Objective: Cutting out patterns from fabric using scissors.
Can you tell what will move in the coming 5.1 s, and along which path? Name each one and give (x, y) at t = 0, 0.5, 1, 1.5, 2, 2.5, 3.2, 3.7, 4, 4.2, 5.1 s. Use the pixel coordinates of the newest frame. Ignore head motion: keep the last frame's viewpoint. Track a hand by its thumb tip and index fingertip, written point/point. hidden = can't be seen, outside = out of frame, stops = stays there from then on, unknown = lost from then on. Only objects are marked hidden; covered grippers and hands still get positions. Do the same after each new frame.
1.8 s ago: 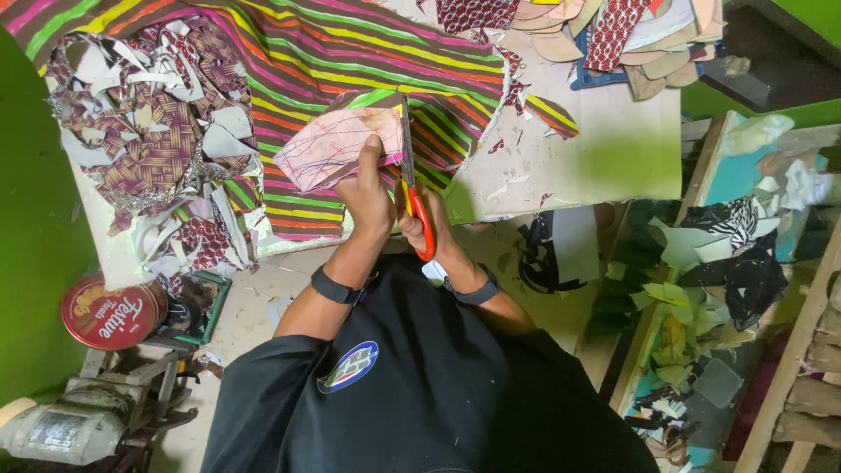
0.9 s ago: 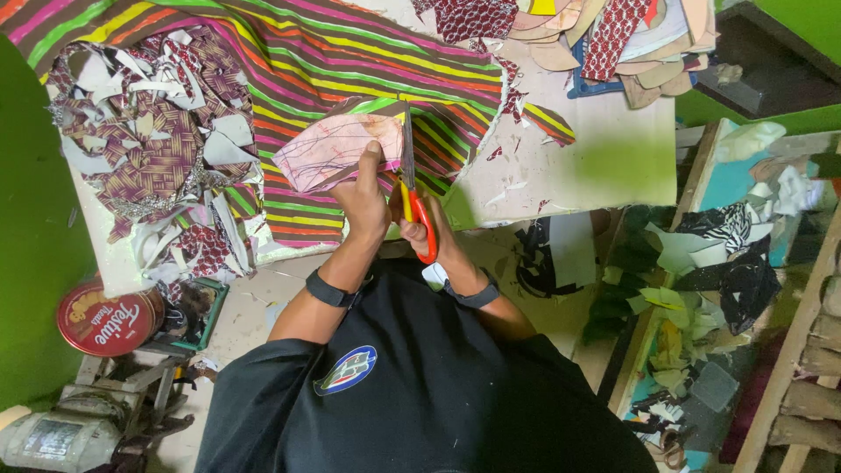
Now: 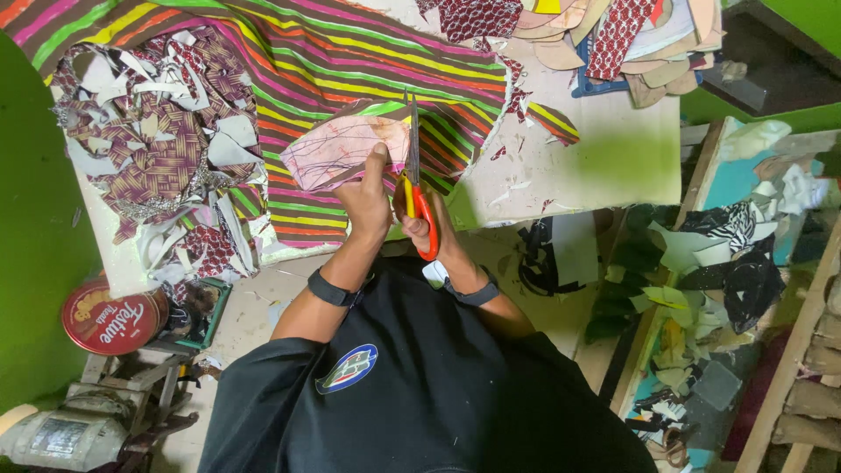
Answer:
scissors with orange and yellow handles: (414, 181) (415, 179) (416, 178) (421, 176) (426, 172) (502, 136) (520, 118) (529, 120) (518, 156) (512, 176) (501, 167)
pink pattern template with striped fabric piece: (346, 150) (347, 150) (347, 151) (355, 149) (359, 149) (396, 147) (438, 116) (439, 110) (417, 89) (420, 73) (423, 81)
left hand: (379, 148)/(377, 148) (380, 150)/(378, 147) (381, 152)/(381, 153) (386, 151)/(384, 152) (392, 154)/(391, 157) (424, 170)/(419, 152) (467, 143)/(465, 132) (465, 129)/(460, 120) (449, 107)/(439, 99) (451, 93)/(444, 80) (453, 97)/(447, 89)
right hand: (406, 221)/(399, 204) (409, 219)/(399, 202) (413, 225)/(408, 211) (416, 221)/(407, 204) (413, 210)/(410, 203) (466, 167)/(467, 148) (484, 147)/(494, 128) (502, 150)/(499, 138) (529, 189)/(496, 178) (535, 219)/(488, 199) (518, 215)/(488, 196)

